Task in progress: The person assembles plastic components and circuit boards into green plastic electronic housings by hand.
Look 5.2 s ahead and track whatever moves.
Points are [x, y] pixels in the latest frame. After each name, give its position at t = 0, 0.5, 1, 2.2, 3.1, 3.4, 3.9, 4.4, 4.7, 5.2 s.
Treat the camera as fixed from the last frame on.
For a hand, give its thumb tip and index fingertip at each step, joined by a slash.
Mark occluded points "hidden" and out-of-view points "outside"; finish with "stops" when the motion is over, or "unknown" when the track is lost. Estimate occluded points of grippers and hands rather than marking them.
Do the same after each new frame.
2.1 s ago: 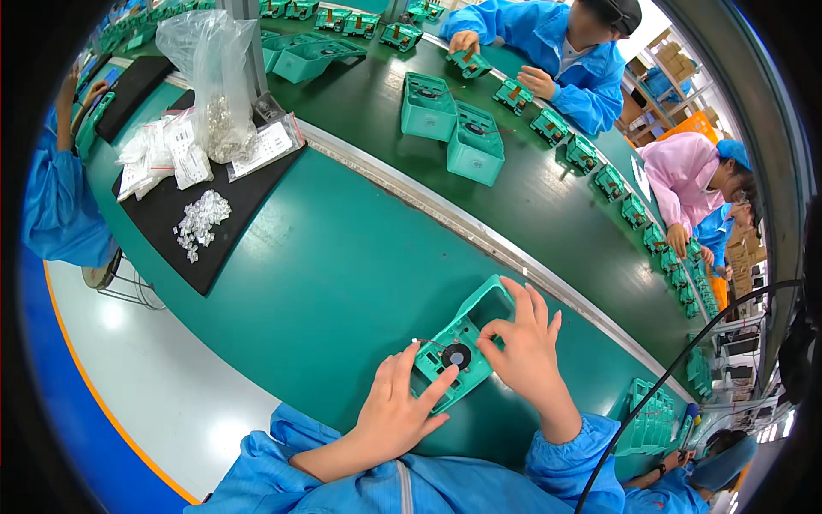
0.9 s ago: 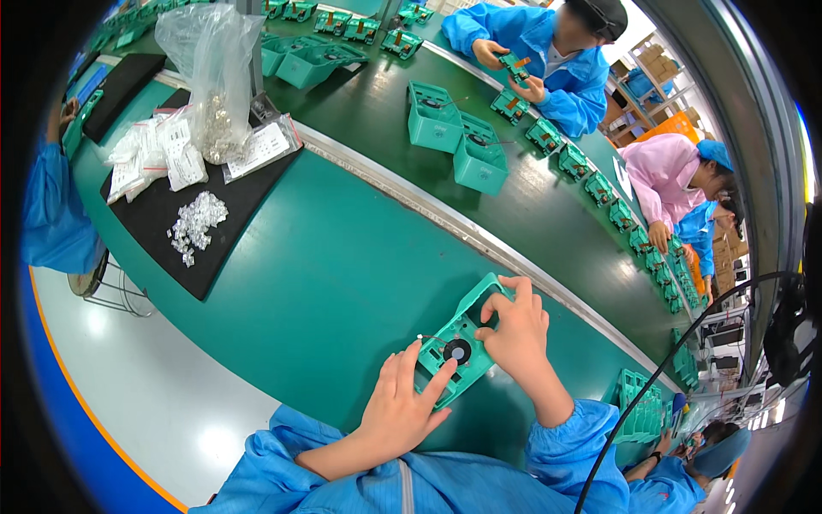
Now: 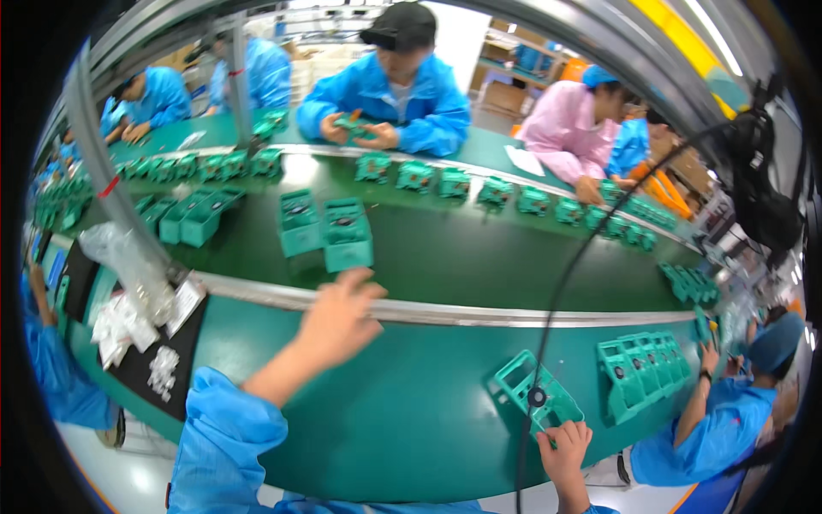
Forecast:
green plastic housing with fan: [539, 396] [608, 369] [624, 363] stops
green plastic housing with fan: [347, 234] [341, 239] [397, 378] [403, 389] [437, 377] [440, 380] [434, 384] [426, 381] stops
small clear plastic piece: hidden hidden hidden hidden hidden hidden [158, 385] [419, 422] [454, 435] [487, 390]
left hand: [367, 333]/[372, 294] [330, 268]/[333, 250] [390, 441]/[399, 427] [365, 425]/[355, 414] [319, 367]/[318, 335] [177, 402]/[166, 391] [167, 390]/[164, 390] [425, 430]/[417, 422] [436, 436]/[431, 419] [230, 433]/[223, 425]
right hand: [534, 436]/[544, 435] [590, 394]/[597, 396] [503, 385]/[518, 360] [431, 412]/[437, 369] [419, 464]/[405, 442] [420, 455]/[411, 436] [423, 446]/[418, 429] [424, 440]/[421, 425] [462, 433]/[462, 428] [495, 382]/[492, 379]

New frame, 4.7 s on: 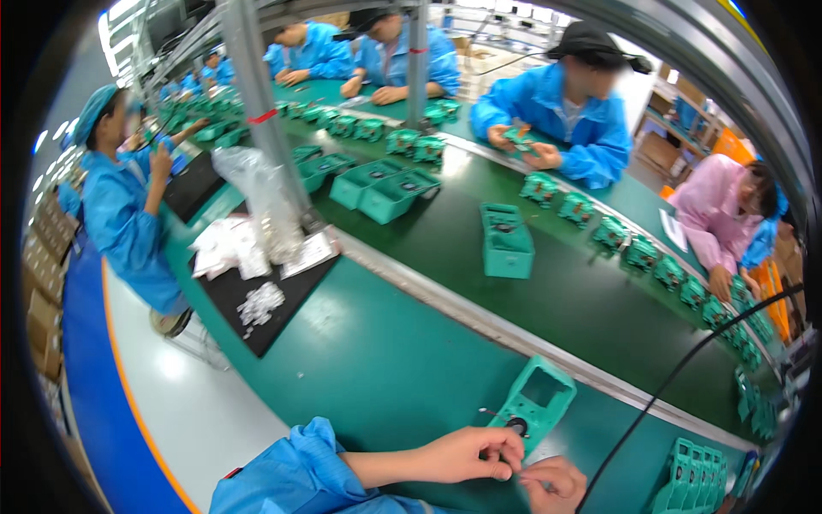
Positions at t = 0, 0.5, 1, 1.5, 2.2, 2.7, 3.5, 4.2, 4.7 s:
green plastic housing with fan: [506, 240] [506, 240] [506, 240] [506, 240] [506, 240] [506, 240] [538, 321] [429, 359] [429, 359]
green plastic housing with fan: [398, 194] [398, 194] [398, 194] [398, 194] [408, 277] [380, 325] stops
green plastic housing with fan: [363, 181] [363, 181] [363, 181] [363, 181] [352, 303] [332, 295] stops
small clear plastic piece: [519, 475] [563, 446] [591, 438] [594, 428] [589, 428] [582, 436] [560, 443] [537, 405] [538, 407]
left hand: [505, 469]/[509, 453] [310, 379]/[307, 370] [290, 362]/[287, 359] [358, 227]/[348, 220] [348, 249]/[355, 243] [427, 269]/[449, 271] [523, 283]/[516, 272] [491, 483]/[509, 465] [480, 509]/[522, 472]
right hand: [526, 476]/[529, 473] [574, 442]/[573, 438] [595, 437]/[597, 434] [597, 430]/[599, 426] [591, 431]/[596, 426] [585, 434]/[589, 437] [556, 443]/[566, 445] [540, 411]/[546, 411] [539, 412]/[543, 411]

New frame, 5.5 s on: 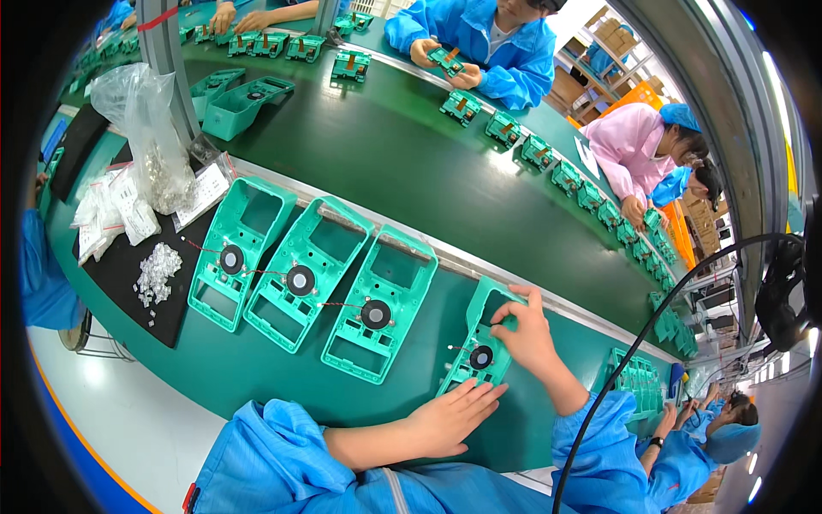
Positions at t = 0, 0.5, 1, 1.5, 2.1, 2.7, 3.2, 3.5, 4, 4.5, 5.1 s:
green plastic housing with fan: [483, 346] [492, 350] [601, 388] [622, 370] [629, 381] [639, 396] [639, 396] [639, 396] [639, 396] hidden hidden
green plastic housing with fan: [380, 306] [380, 306] [380, 306] [380, 306] [380, 306] [380, 306] [380, 306] [380, 306] [396, 321] stops
small clear plastic piece: hidden hidden hidden hidden [165, 294] [407, 402] [428, 416] [425, 403] [419, 305] [420, 297] [416, 292]
right hand: [493, 333]/[498, 324] [530, 363]/[523, 353] [572, 412]/[578, 411] [607, 397]/[615, 398] [508, 375]/[515, 361] [407, 416]/[414, 396] [426, 424]/[432, 416] [424, 410]/[430, 403] [432, 305]/[437, 302] [426, 297]/[435, 295] [425, 292]/[426, 272]

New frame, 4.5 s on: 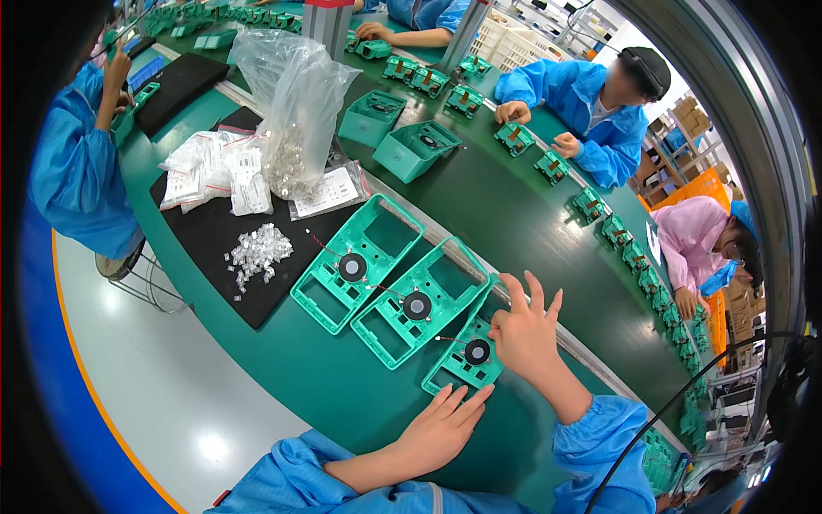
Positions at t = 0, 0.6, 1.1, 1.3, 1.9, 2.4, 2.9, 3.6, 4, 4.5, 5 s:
green plastic housing with fan: [478, 343] [477, 343] [478, 343] [477, 342] [478, 341] [492, 352] [632, 441] [643, 447] [635, 452] stops
green plastic housing with fan: [421, 302] [421, 302] [421, 302] [421, 302] [421, 302] [421, 302] [421, 302] [421, 302] [418, 300] [468, 355] [535, 400]
green plastic housing with fan: [357, 263] [357, 263] [357, 263] [357, 263] [357, 263] [357, 263] [357, 263] [357, 263] [357, 263] [432, 309] [492, 352]
small clear plastic piece: hidden hidden hidden hidden hidden hidden hidden [240, 268] [244, 259] [245, 254] [512, 444]
right hand: [497, 333]/[504, 333] [496, 329]/[503, 311] [493, 336]/[502, 315] [494, 336]/[503, 315] [492, 332]/[499, 320] [529, 366]/[524, 358] [614, 463]/[620, 464] [627, 453]/[637, 450] [422, 276]/[403, 261] [485, 326]/[483, 323] [513, 456]/[520, 447]

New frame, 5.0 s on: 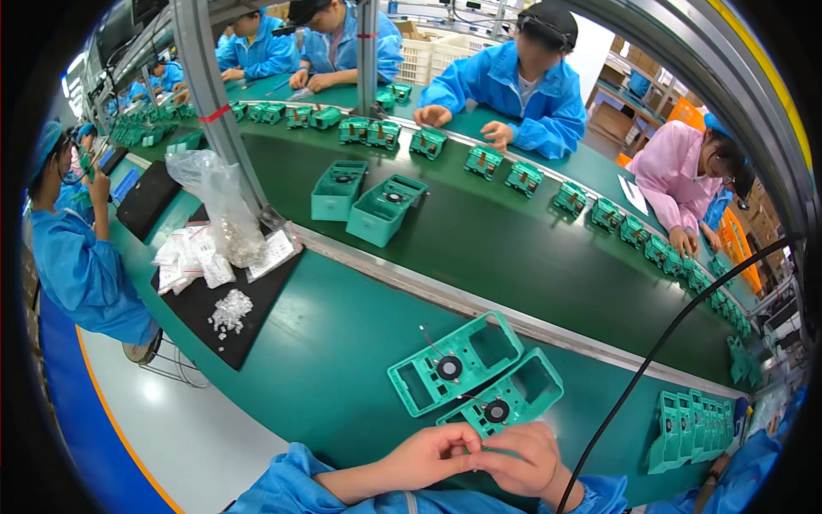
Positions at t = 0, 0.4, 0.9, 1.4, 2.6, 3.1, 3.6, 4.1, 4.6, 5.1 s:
green plastic housing with fan: [502, 403] [502, 403] [499, 402] [498, 403] [518, 407] [633, 421] [660, 403] [641, 422] stops
small clear plastic piece: [478, 451] [494, 473] [524, 399] [524, 400] hidden hidden hidden hidden hidden hidden
small clear plastic piece: hidden hidden hidden hidden hidden hidden [227, 349] [411, 432] [483, 388] [483, 357]
left hand: [473, 458]/[472, 453] [492, 475]/[491, 472] [475, 472]/[497, 448] [468, 472]/[500, 449] [468, 472]/[490, 450] [261, 351]/[255, 336] [228, 355]/[221, 348] [401, 430]/[402, 427] [434, 421]/[432, 402] [423, 423]/[430, 408]
right hand: [483, 463]/[479, 454] [495, 484]/[496, 479] [526, 404]/[530, 404] [527, 404]/[531, 405] [562, 430]/[550, 413] [627, 453]/[637, 452] [637, 421]/[656, 414] [415, 443]/[418, 431] [479, 389]/[487, 386] [485, 362]/[490, 362]

